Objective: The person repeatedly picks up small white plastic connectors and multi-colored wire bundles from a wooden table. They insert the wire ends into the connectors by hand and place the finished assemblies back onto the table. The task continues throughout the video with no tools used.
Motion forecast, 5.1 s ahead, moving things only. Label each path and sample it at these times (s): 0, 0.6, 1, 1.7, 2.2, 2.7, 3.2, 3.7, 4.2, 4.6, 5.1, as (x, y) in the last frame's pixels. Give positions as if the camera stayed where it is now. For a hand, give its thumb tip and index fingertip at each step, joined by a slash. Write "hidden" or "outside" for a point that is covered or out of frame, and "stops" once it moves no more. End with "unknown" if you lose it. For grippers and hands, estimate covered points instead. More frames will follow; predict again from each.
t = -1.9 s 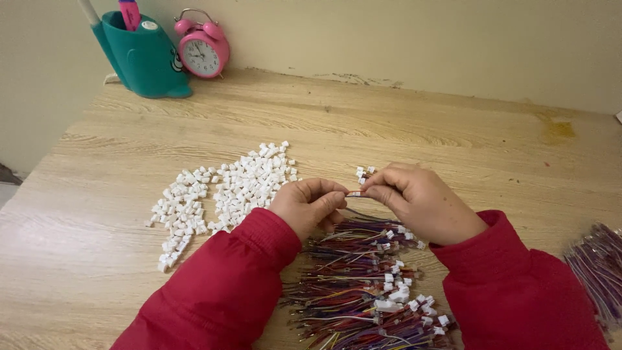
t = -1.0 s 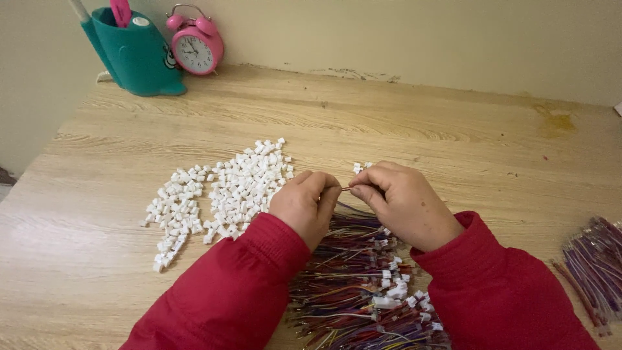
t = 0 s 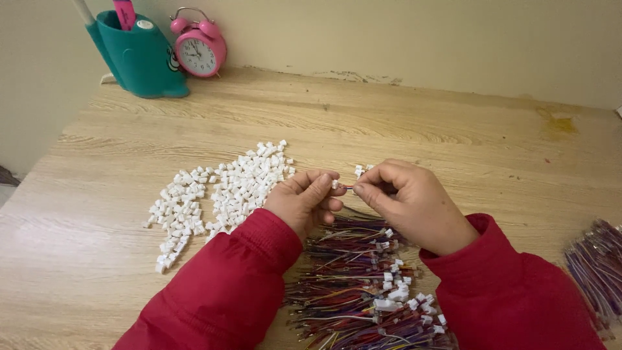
red and purple wire bundle: (352, 188) (352, 186) (352, 186) (348, 189) (348, 182) (350, 185) (348, 187) (348, 189) (377, 191) hidden hidden
small white plastic connector: (335, 184) (336, 184) (339, 184) (340, 188) (335, 182) (337, 184) (338, 186) (340, 188) (354, 190) stops
purple and white wire bundle: hidden hidden hidden hidden hidden hidden hidden hidden (361, 212) (350, 208) (353, 198)
left hand: (330, 177)/(336, 178) (329, 178)/(335, 178) (332, 180)/(337, 179) (337, 183)/(340, 179) (330, 177)/(334, 175) (333, 178)/(337, 177) (335, 180)/(338, 179) (337, 183)/(340, 181) (325, 184)/(325, 166) (325, 187)/(329, 170) (339, 196)/(340, 192)
right hand: (361, 187)/(356, 192) (361, 186)/(359, 190) (360, 185)/(360, 189) (354, 187)/(354, 193) (355, 182)/(353, 184) (356, 184)/(355, 187) (356, 185)/(355, 190) (353, 189)/(355, 196) (382, 178)/(381, 173) (357, 208)/(358, 204) (357, 204)/(366, 203)

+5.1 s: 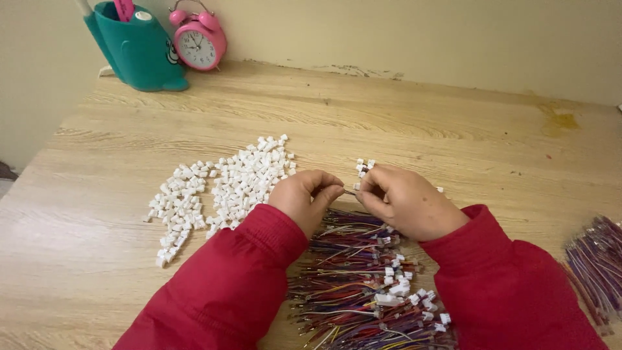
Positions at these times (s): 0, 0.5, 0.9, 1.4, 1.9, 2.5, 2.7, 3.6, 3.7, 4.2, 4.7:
purple and white wire bundle: (354, 193) (351, 179) (350, 182) (351, 182) (350, 182) (350, 185) (348, 187) (376, 174) (377, 181) stops
small white plastic connector: hidden hidden hidden hidden (336, 182) (339, 185) (340, 187) (362, 177) stops
dark multi-colored wire bundle: hidden hidden hidden hidden hidden hidden hidden (358, 213) (358, 213) (362, 217) (368, 201)
left hand: (340, 191)/(341, 187) (326, 180)/(327, 177) (316, 215)/(312, 208) (326, 189)/(327, 183) (332, 183)/(341, 173) (335, 186)/(343, 176) (337, 185)/(344, 176) (331, 212)/(328, 201) (331, 213)/(328, 204) (329, 218)/(328, 209) (342, 210)/(340, 205)
right hand: (358, 199)/(367, 199) (356, 181)/(355, 186) (358, 184)/(359, 189) (358, 185)/(357, 189) (357, 187)/(357, 190) (358, 185)/(359, 191) (354, 187)/(356, 193) (371, 194)/(369, 190) (373, 206)/(372, 205) (385, 219)/(395, 218) (393, 201)/(398, 205)

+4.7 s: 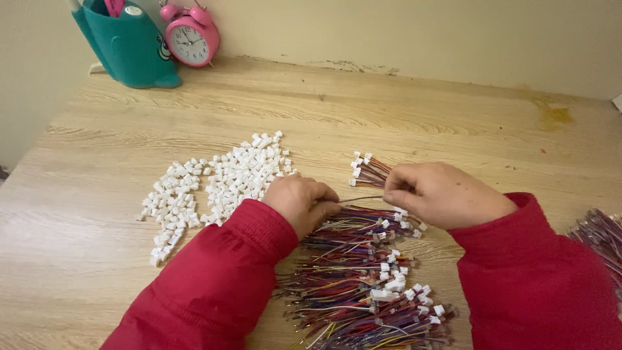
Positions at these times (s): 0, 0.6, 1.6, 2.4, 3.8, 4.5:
dark multi-colored wire bundle: (363, 197) (344, 191) (351, 181) (347, 178) (377, 164) (382, 167)
small white plastic connector: hidden hidden hidden (332, 176) (366, 158) (367, 161)
left hand: (338, 206)/(336, 201) (336, 193)/(337, 190) (305, 197)/(298, 194) (328, 168)/(334, 171) (333, 180)/(332, 170) (333, 212)/(335, 208)
right hand: (388, 197)/(394, 201) (345, 190)/(350, 194) (357, 182)/(358, 187) (359, 181)/(355, 183) (371, 167)/(371, 167) (374, 212)/(376, 205)

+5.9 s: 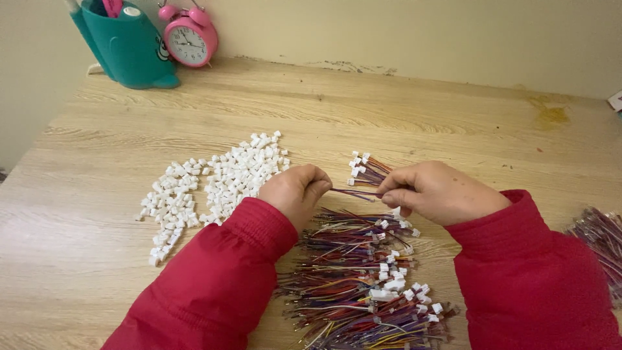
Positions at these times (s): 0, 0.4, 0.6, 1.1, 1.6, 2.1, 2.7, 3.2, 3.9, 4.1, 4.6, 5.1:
purple and dark red wire bundle: (358, 192) (363, 188) (366, 185) (365, 181) (347, 182) (340, 181) (345, 179) stops
left hand: (324, 184)/(327, 185) (335, 189)/(336, 190) (335, 187)/(333, 193) (333, 182)/(332, 186) (339, 183)/(335, 189) (328, 175)/(330, 177) (298, 202)/(294, 195) (295, 199)/(291, 196) (326, 176)/(331, 164) (328, 181)/(331, 164) stops
right hand: (388, 197)/(383, 202) (389, 188)/(390, 196) (394, 187)/(397, 196) (396, 182)/(397, 192) (352, 183)/(355, 184) (352, 181)/(347, 188) (355, 182)/(352, 187) stops

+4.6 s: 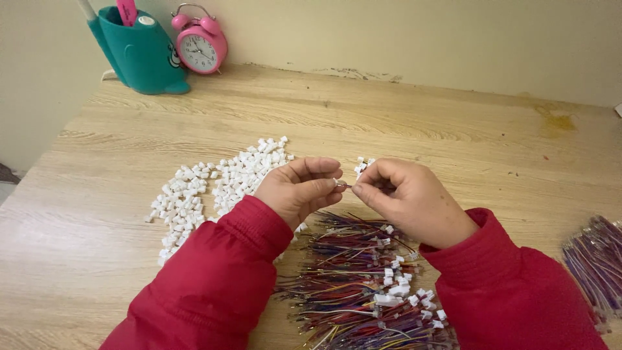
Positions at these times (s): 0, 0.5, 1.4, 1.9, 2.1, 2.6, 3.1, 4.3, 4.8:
left hand: (335, 184)/(334, 166) (335, 189)/(335, 166) (338, 188)/(335, 166) (339, 188)/(336, 167) (338, 186)/(336, 167) (325, 174)/(324, 166) (346, 185)/(345, 180) stops
right hand: (358, 189)/(357, 192) (361, 188)/(357, 190) (359, 188)/(361, 191) (359, 187)/(362, 191) (356, 189)/(359, 194) (365, 185)/(363, 186) (362, 186)/(356, 185) (361, 177)/(358, 177) (360, 178)/(357, 184)

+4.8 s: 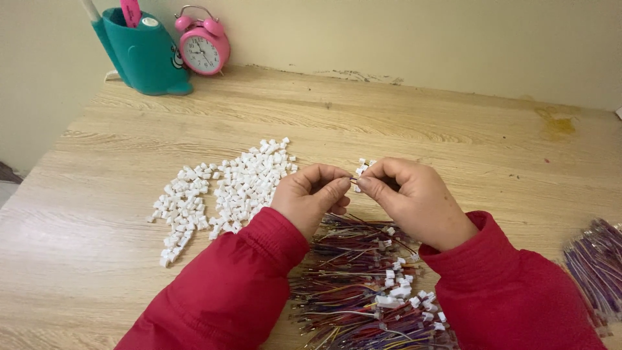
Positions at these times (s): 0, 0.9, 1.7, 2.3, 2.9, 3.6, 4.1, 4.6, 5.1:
right hand: (362, 179)/(359, 185) (365, 180)/(362, 185) (366, 186)/(367, 195) (362, 188)/(366, 193) (364, 185)/(364, 186) (363, 180)/(359, 187) (363, 185)/(363, 192) stops

